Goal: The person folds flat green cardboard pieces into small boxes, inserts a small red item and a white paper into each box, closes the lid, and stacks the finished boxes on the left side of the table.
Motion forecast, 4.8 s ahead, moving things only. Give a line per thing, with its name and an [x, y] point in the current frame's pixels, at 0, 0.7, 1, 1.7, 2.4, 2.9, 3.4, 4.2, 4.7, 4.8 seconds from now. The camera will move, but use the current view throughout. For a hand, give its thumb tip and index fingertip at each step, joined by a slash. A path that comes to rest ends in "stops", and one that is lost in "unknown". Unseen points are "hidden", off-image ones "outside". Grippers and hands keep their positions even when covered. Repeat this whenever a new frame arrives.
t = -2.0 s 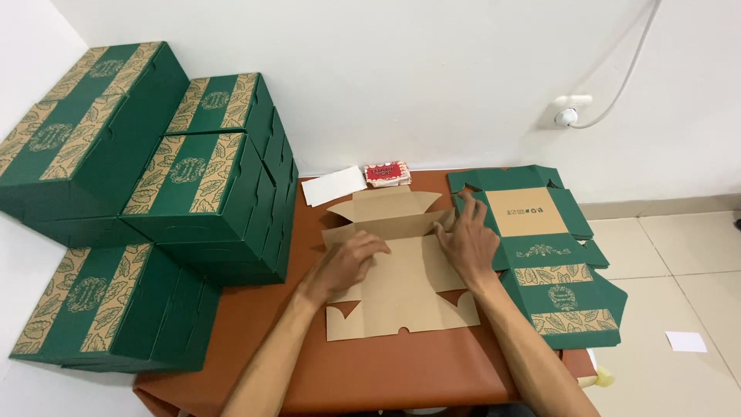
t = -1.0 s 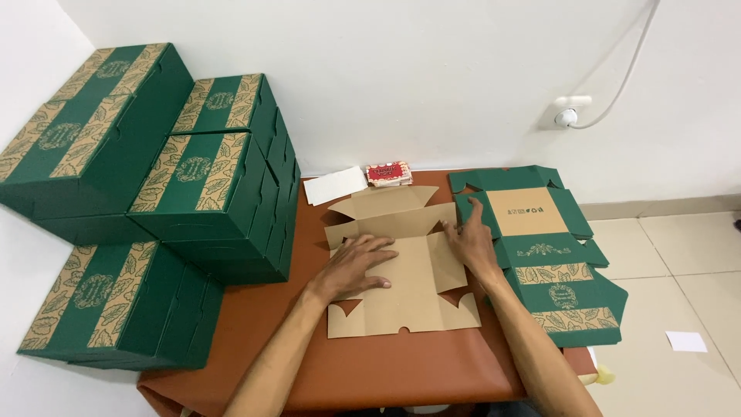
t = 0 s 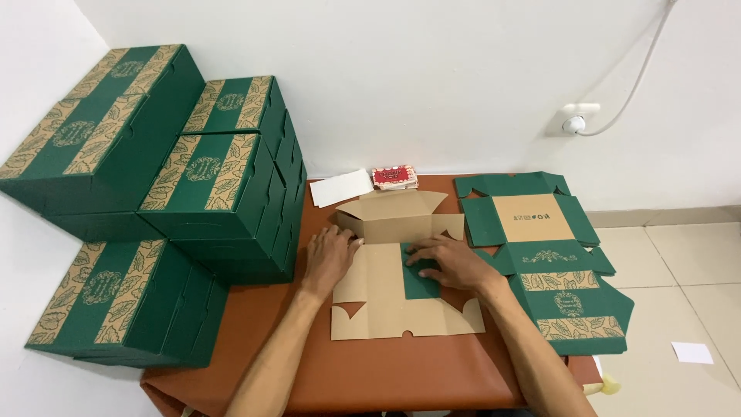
green cardboard box with brown interior: [396, 266] [400, 265] [401, 265] [400, 268] [397, 267] [401, 264] [401, 261] [399, 251] stops
left hand: [360, 241]/[351, 238] [384, 285]/[386, 250] [386, 285]/[393, 287] [321, 297]/[344, 277] [336, 316]/[351, 262] [378, 329]/[384, 285] [370, 338]/[405, 286] [365, 305]/[360, 299] [375, 287]/[359, 268] [383, 297]/[370, 270]
right hand: [418, 272]/[409, 262] [439, 294]/[411, 266] [434, 293]/[411, 281] [482, 271]/[447, 277] [429, 317]/[427, 280] [425, 320]/[411, 273] [442, 334]/[411, 297] [453, 269]/[451, 263] [416, 287]/[414, 267] [416, 286]/[414, 263]

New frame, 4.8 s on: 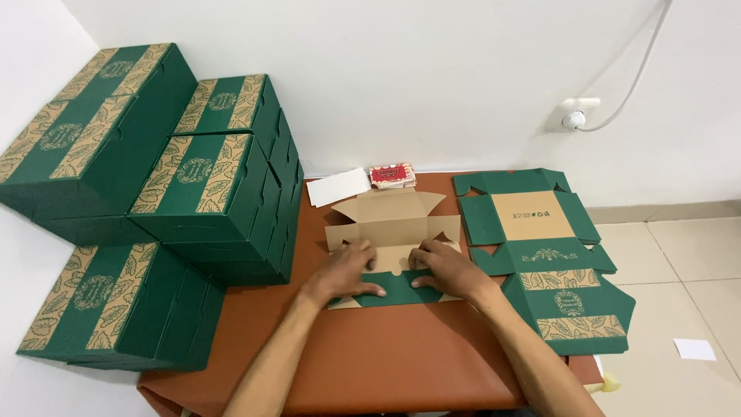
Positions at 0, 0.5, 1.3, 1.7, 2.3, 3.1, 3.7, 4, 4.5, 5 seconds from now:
green cardboard box with brown interior: [394, 251] [403, 263] [415, 253] [431, 258] [427, 233] [434, 235] [425, 229] [424, 229] [418, 222] [416, 222]
left hand: [382, 299]/[368, 271] [375, 323]/[402, 296] [373, 304]/[392, 298] [351, 272]/[361, 269] [357, 283]/[369, 272] [376, 269]/[380, 248] [376, 240]/[377, 238] [370, 233]/[372, 234] [387, 255]/[386, 255] [397, 268]/[389, 267]
right hand: [415, 286]/[413, 263] [432, 243]/[451, 208] [470, 215]/[494, 180] [442, 239]/[447, 212] [425, 257]/[424, 265] [402, 266]/[393, 258] [473, 242]/[438, 232] [462, 264]/[429, 241] [427, 251]/[430, 241] [415, 264]/[419, 255]

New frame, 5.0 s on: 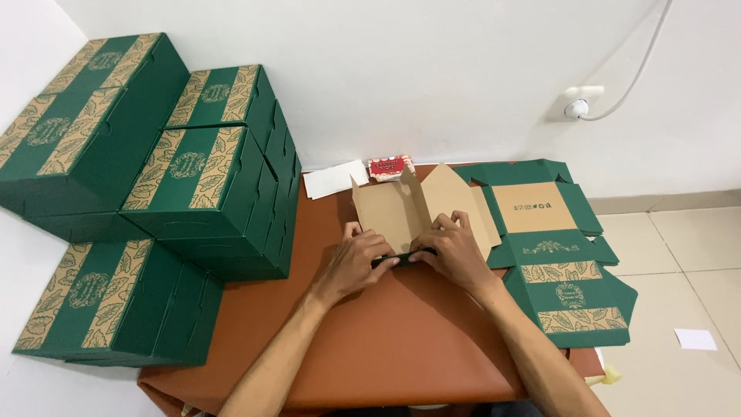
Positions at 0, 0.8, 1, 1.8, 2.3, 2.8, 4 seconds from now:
green cardboard box with brown interior: [415, 215] [387, 267] [381, 262] [376, 239] [372, 231] [373, 227] [375, 224]
left hand: [396, 262]/[387, 261] [386, 300]/[402, 293] [388, 299]/[402, 270] [392, 273]/[397, 275] [384, 262]/[391, 247] [362, 247]/[384, 254] [379, 244]/[374, 241]
right hand: [413, 258]/[418, 249] [433, 234]/[418, 234] [438, 223]/[428, 224] [449, 241]/[432, 251] [424, 249]/[435, 248] [415, 253]/[420, 244] [419, 250]/[417, 244]

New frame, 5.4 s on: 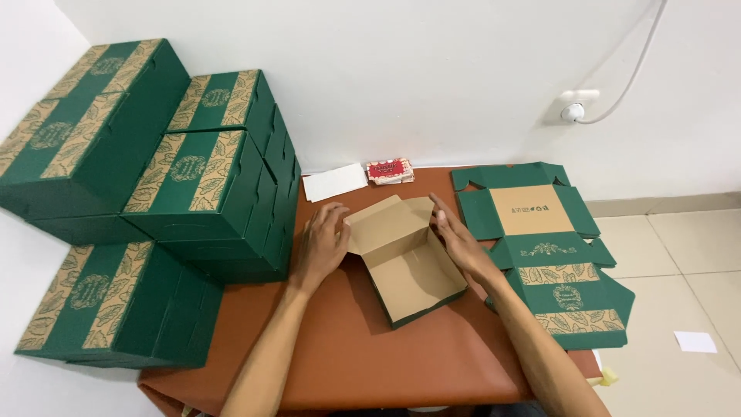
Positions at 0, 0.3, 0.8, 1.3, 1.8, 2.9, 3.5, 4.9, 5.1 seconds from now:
green cardboard box with brown interior: [405, 262] [405, 264] [409, 256] [414, 258] [410, 258] [405, 262] [402, 250] [393, 248] [393, 247]
white paper napkin: [335, 182] [335, 182] [336, 193] [334, 188] [410, 282] [410, 282] [410, 282] hidden hidden
small red packet: [388, 169] [388, 169] [388, 169] [388, 169] [388, 169] [401, 172] [404, 277] hidden hidden
left hand: [346, 224]/[350, 212] [332, 216]/[328, 200] [329, 217]/[327, 217] [327, 207]/[328, 207] [392, 239]/[395, 229] [397, 189]/[401, 194] [365, 224]/[349, 199] [355, 243]/[358, 225] [358, 244]/[359, 228]
right hand: [439, 210]/[431, 193] [441, 208]/[418, 208] [447, 210]/[429, 207] [446, 222]/[446, 201] [452, 212]/[441, 198] [447, 213]/[433, 200] [438, 216]/[462, 185] [435, 231]/[426, 217] [432, 231]/[428, 220]

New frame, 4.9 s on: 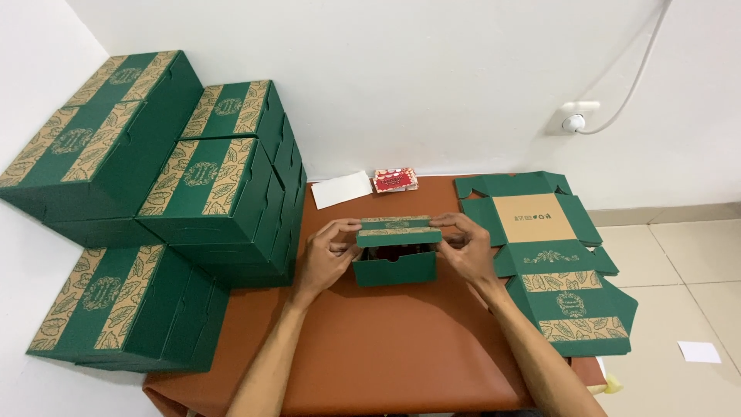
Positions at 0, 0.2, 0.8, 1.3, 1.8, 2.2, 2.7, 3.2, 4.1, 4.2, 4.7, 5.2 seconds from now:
green cardboard box with brown interior: [396, 251] [396, 251] [390, 239] [388, 237] [390, 237] [389, 236] [389, 236] [386, 242] [25, 327] [37, 314] [54, 293] [54, 293]
left hand: [359, 246]/[362, 228] [362, 247]/[363, 232] [366, 252]/[375, 234] [368, 255]/[376, 230] [372, 259]/[376, 234] [372, 271]/[376, 234] [383, 276]/[365, 209] [388, 285]/[373, 230] [85, 350]/outside [83, 333]/outside outside/[80, 402] [390, 289]/[386, 236]
right hand: [437, 235]/[430, 222] [435, 235]/[431, 224] [417, 263]/[406, 234] [412, 252]/[403, 234] [411, 255]/[405, 238] [409, 256]/[402, 236] [406, 262]/[400, 241] [416, 249]/[398, 242] [469, 233]/[491, 205] [470, 234]/[489, 214] [487, 240]/[493, 212] [498, 221]/[501, 227]

